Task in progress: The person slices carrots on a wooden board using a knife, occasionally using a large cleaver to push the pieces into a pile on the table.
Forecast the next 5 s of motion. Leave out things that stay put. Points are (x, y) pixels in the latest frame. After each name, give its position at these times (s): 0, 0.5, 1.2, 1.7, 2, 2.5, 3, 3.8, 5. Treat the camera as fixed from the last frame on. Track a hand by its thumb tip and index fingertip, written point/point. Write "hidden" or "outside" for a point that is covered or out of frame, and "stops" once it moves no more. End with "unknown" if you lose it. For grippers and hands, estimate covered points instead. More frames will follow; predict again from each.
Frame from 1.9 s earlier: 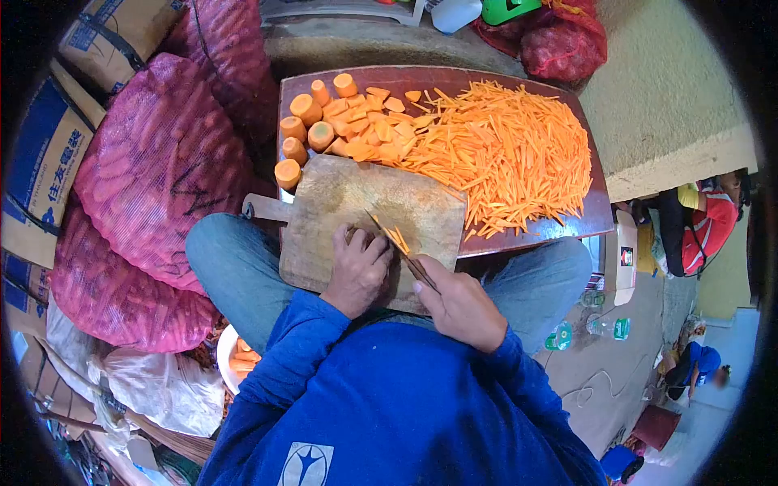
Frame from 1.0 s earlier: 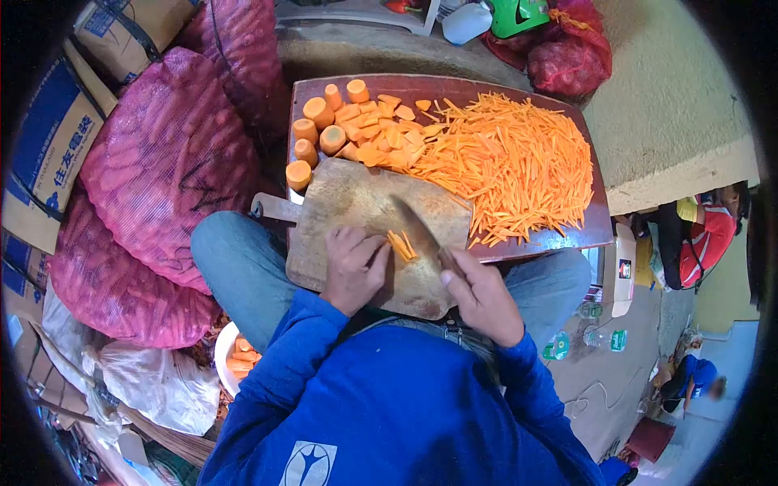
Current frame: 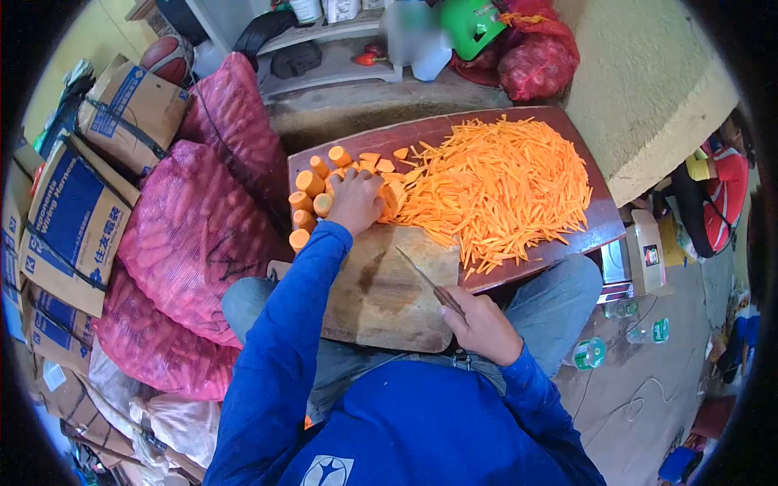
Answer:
cleaver with wooden handle: (432, 284) (435, 283) (434, 282) (399, 289) (406, 303) (399, 297) (389, 292) (386, 297) (388, 302)
bunch of cut carrot pieces: hidden (383, 176) (391, 274) (386, 284) stops
left hand: (378, 201)/(380, 184) (375, 196)/(385, 172) (396, 286)/(393, 261) (394, 306)/(392, 292) (388, 310)/(391, 289) (382, 309)/(389, 287) (382, 308)/(386, 289) (378, 312)/(379, 290) (375, 310)/(374, 290)
right hand: (445, 312)/(442, 294) (446, 310)/(446, 298) (446, 310)/(444, 293) (412, 318)/(411, 301) (421, 336)/(422, 313) (414, 328)/(418, 308) (406, 323)/(407, 301) (402, 326)/(406, 306) (403, 329)/(407, 312)

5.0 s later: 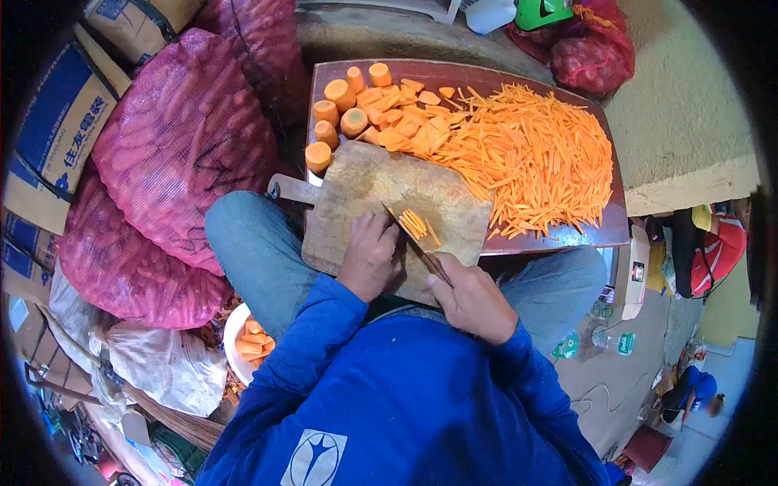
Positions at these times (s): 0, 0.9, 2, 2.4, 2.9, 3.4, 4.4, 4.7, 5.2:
cleaver with wooden handle: (417, 245) (438, 278) (414, 282) (485, 186) (520, 184) (500, 230) (457, 250) (467, 246) (445, 242)
bunch of cut carrot pieces: hidden hidden hidden hidden hidden hidden (418, 118) (397, 160) (414, 230)
left hand: (391, 251)/(396, 229) (403, 231)/(398, 199) (367, 189)/(370, 170) (380, 199)/(379, 186) (463, 167)/(463, 151) (421, 123)/(439, 109) (417, 120)/(423, 109) (403, 157)/(400, 145) (404, 243)/(410, 224)
right hand: (430, 280)/(434, 262) (446, 313)/(448, 284) (435, 317)/(437, 292) (498, 213)/(499, 200) (525, 227)/(536, 208) (508, 266)/(515, 246) (470, 290)/(467, 267) (476, 281)/(472, 260) (459, 278)/(456, 261)

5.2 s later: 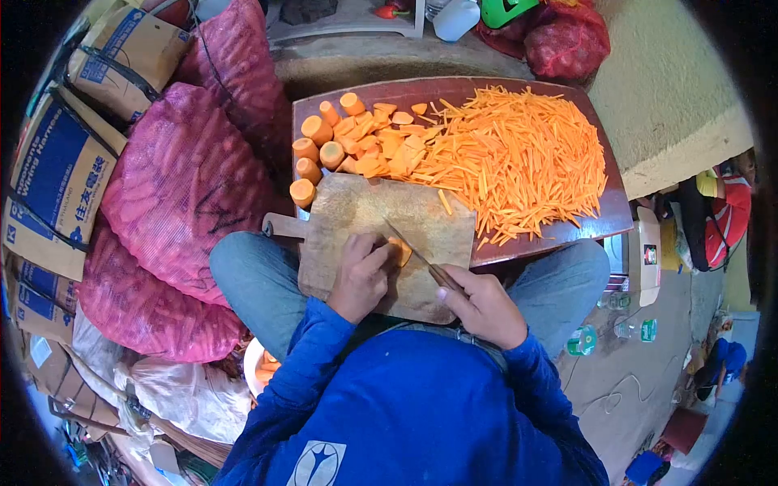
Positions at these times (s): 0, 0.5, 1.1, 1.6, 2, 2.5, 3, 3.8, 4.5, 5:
cleaver with wooden handle: (423, 260) (417, 272) (394, 249) (392, 254) (399, 258) (398, 258) (399, 259) (388, 258) (377, 248) (395, 267)
left hand: (390, 264)/(392, 246) (390, 275)/(393, 253) (387, 270)/(390, 250) (385, 275)/(389, 258) (383, 275)/(390, 252) (386, 274)/(389, 257) (385, 273)/(387, 256) (378, 276)/(383, 250) (380, 269)/(379, 258) (369, 255)/(365, 253)
right hand: (440, 294)/(437, 277) (438, 310)/(435, 278) (415, 283)/(412, 257) (412, 292)/(412, 263) (419, 292)/(418, 268) (419, 290)/(417, 268) (420, 292)/(419, 269) (407, 288)/(404, 266) (393, 277)/(397, 262) (415, 295)/(409, 280)

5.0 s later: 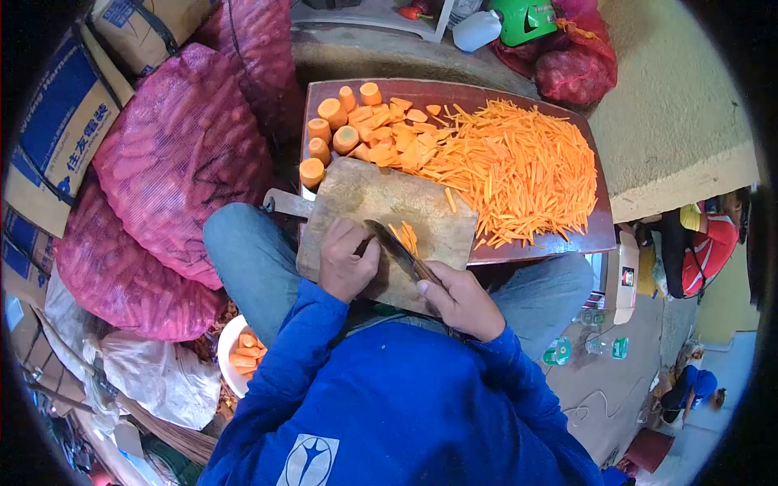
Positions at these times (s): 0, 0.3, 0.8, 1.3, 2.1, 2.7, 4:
cleaver with wooden handle: (402, 255) (457, 210) (527, 155) (559, 153) (556, 153) (557, 152) (499, 171)
left hand: (375, 241)/(372, 239) (379, 245)/(377, 245) (381, 245)/(383, 242) (421, 226)/(419, 221) (527, 114)/(529, 110) (471, 127)/(482, 113) (423, 240)/(439, 210)
right hand: (421, 284)/(414, 269) (474, 235)/(474, 221) (541, 167)/(533, 170) (585, 160)/(563, 153) (581, 162)/(559, 154) (581, 162)/(559, 157) (527, 185)/(508, 185)

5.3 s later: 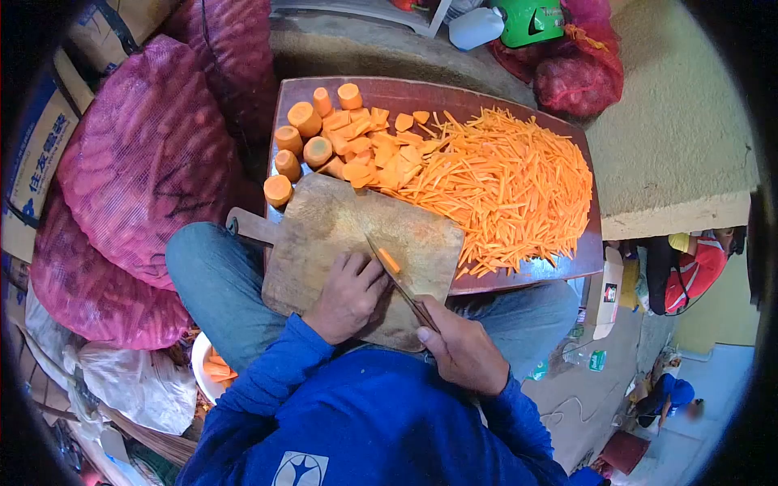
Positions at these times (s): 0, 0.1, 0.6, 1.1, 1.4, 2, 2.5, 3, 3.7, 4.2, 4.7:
cleaver with wooden handle: (401, 286) (399, 284) (391, 267) (388, 262) (390, 272) (387, 264) (388, 267) (386, 259) (436, 246) (473, 218) (480, 234)
left hand: (378, 296)/(386, 274) (378, 296)/(386, 276) (378, 291)/(385, 270) (377, 290)/(384, 269) (375, 289)/(382, 268) (372, 292)/(379, 268) (372, 291)/(378, 269) (372, 283)/(374, 268) (356, 260)/(352, 255) (370, 264)/(369, 259) (413, 171)/(416, 150)
right hand: (420, 334)/(419, 300) (416, 336)/(417, 304) (407, 307)/(407, 276) (406, 305)/(405, 279) (405, 315)/(404, 287) (400, 308)/(401, 277) (403, 313)/(403, 285) (402, 302)/(401, 274) (448, 279)/(447, 259) (488, 253)/(488, 232) (501, 253)/(481, 248)

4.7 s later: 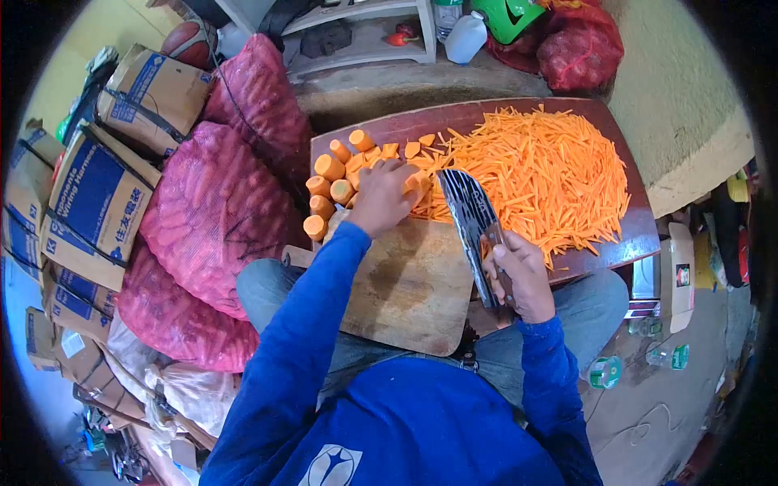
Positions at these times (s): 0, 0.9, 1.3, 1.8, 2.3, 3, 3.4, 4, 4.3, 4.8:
cleaver with wooden handle: (473, 231) (470, 236) (464, 240) (452, 252) (444, 262) (423, 315) (405, 313) (393, 290) stops
bunch of cut carrot pieces: hidden (398, 174) (395, 198) (387, 251) (388, 271) (394, 288) (396, 284) (391, 275) (389, 278) (395, 295)
left hand: (415, 190)/(414, 172) (394, 179)/(398, 165) (393, 183)/(389, 165) (378, 253)/(369, 230) (395, 286)/(404, 273) (383, 312)/(393, 291) (389, 312)/(393, 293) (388, 309)/(393, 289) stops
right hand: (495, 245)/(480, 245) (484, 248)/(480, 258) (478, 253)/(469, 255) (466, 265)/(461, 267) (454, 285)/(451, 273) (439, 350)/(439, 330) (416, 348)/(417, 319) (408, 323)/(409, 303) stops

